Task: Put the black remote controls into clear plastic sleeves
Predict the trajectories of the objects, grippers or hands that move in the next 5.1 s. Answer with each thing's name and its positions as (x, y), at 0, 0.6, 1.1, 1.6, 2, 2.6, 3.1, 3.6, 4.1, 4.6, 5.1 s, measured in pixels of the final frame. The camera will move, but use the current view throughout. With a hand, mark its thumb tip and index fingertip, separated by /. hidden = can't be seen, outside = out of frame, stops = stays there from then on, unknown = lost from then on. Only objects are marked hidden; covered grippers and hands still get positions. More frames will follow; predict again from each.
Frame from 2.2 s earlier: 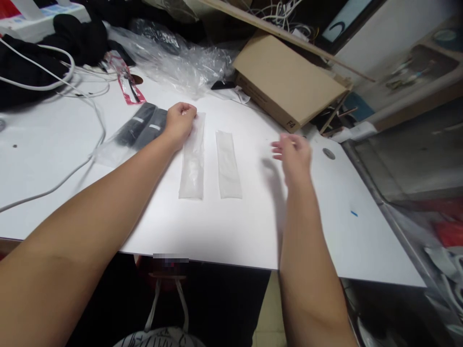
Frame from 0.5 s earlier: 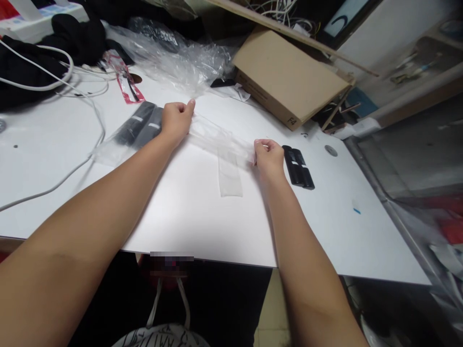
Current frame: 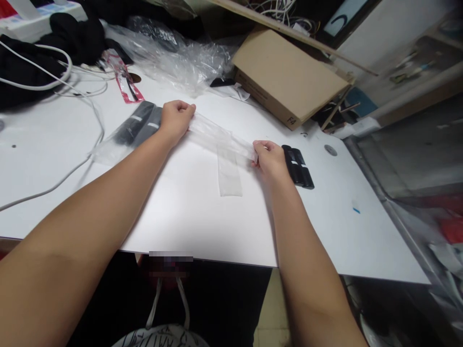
clear plastic sleeve: (221, 141) (221, 142) (222, 143) (228, 157) (231, 157) (227, 162) stops
clear plastic sleeve: (143, 133) (143, 133) (143, 133) (143, 133) (143, 133) (143, 133) (143, 133) (143, 133) (162, 129) (157, 152) (221, 157)
black remote control: (150, 125) (150, 125) (150, 125) (150, 125) (150, 125) (150, 125) (150, 125) (150, 125) (165, 126) (166, 143) (214, 140)
left hand: (196, 105)/(192, 112) (196, 104)/(191, 111) (197, 109)/(192, 108) (205, 118)/(199, 109) (211, 127)/(210, 103) (214, 124)/(217, 101) (229, 148)/(232, 138) (231, 138)/(230, 122) (181, 132)/(175, 118) (185, 143)/(171, 139) (202, 89)/(209, 114)
right hand: (253, 142)/(255, 145) (249, 144)/(252, 151) (252, 155)/(257, 157) (252, 177)/(261, 181) (248, 183)/(254, 189) (239, 181)/(249, 192) (219, 159)/(212, 167) (238, 162)/(224, 171) (245, 145)/(241, 148) (253, 137)/(254, 143) (209, 167)/(210, 161)

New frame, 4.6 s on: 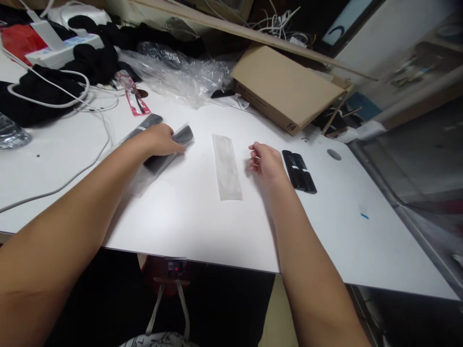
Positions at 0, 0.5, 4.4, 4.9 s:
clear plastic sleeve: (161, 159) (216, 161) (184, 151) (187, 149)
black remote control: (169, 150) (210, 147) (281, 165) (273, 164)
left hand: (186, 150)/(174, 146) (200, 102)/(208, 124) (178, 106)/(186, 110) unknown
right hand: (251, 143)/(252, 149) (206, 171)/(208, 166) (276, 170)/(297, 162) (270, 132)/(262, 132)

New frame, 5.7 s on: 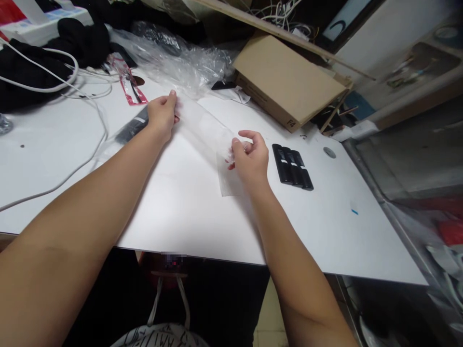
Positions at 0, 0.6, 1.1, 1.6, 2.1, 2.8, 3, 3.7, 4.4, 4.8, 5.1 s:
clear plastic sleeve: (205, 132) (210, 133) (211, 136) (230, 155) (235, 157) (226, 165) stops
left hand: (173, 91)/(176, 103) (181, 88)/(177, 109) (178, 91)/(177, 110) (194, 105)/(188, 105) (207, 139)/(212, 144) (211, 139)/(219, 140) (210, 131)/(216, 133) (204, 127)/(210, 131) (208, 131)/(213, 132) (205, 126)/(209, 128) (205, 126)/(209, 128)
right hand: (234, 140)/(237, 135) (248, 135)/(251, 135) (246, 148)/(246, 149) (255, 168)/(257, 171) (255, 168)/(259, 175) (248, 161)/(247, 166) (231, 133)/(240, 122) (209, 138)/(221, 128) (214, 133)/(223, 124) (206, 143)/(221, 134) (207, 141)/(220, 134)

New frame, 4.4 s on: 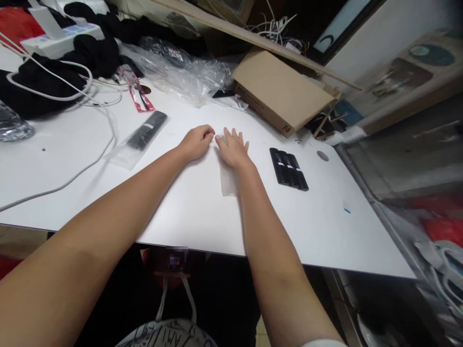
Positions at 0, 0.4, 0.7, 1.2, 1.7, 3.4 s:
clear plastic sleeve: (140, 139) (140, 139) (140, 139) (145, 128) (174, 148) (272, 91)
black remote control: (147, 130) (147, 130) (147, 130) (151, 119) (179, 134) (272, 167)
left hand: (211, 135)/(215, 137) (208, 131)/(212, 133) (208, 131)/(212, 133) (172, 118)/(148, 112) (194, 122)/(183, 124) (242, 8)/(249, 41)
right hand: (216, 137)/(225, 129) (209, 147)/(223, 139) (210, 144)/(222, 138) (258, 147)/(253, 147) (252, 136)/(244, 139) (258, 171)/(251, 164)

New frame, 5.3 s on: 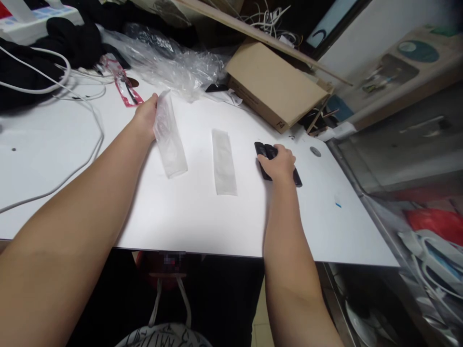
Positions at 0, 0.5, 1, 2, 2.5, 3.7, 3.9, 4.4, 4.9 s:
clear plastic sleeve: hidden (171, 135) (180, 138) (205, 139) (196, 151) (175, 158) (176, 153) (184, 148) (183, 149)
right hand: (261, 157)/(274, 147) (262, 138)/(261, 137) (188, 152)/(195, 148) (238, 133)/(242, 143) (223, 143)/(227, 154) (217, 158)/(221, 155) (215, 159)/(225, 156) (222, 159)/(224, 153) (222, 157)/(222, 147)

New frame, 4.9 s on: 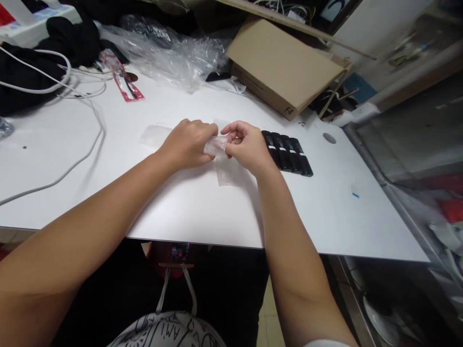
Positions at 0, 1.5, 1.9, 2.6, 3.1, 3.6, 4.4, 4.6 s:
clear plastic sleeve: (182, 140) (157, 130) (157, 130) (158, 129) (160, 132) (164, 134) (177, 125) (175, 125)
black remote control: (271, 149) (256, 123) (246, 126) (247, 122) (225, 129) (213, 140) stops
left hand: (210, 152)/(215, 140) (193, 131)/(193, 115) (192, 133)/(193, 114) (194, 134)/(195, 118) (199, 136)/(204, 126) (206, 143)/(213, 137) (214, 137)/(212, 137) (210, 136)/(210, 136)
right hand: (223, 147)/(223, 136) (266, 121)/(270, 122) (260, 118)/(267, 121) (263, 112)/(268, 118) (237, 117)/(243, 123) (221, 136)/(224, 135) (221, 135)/(221, 136) (217, 136)/(216, 136)

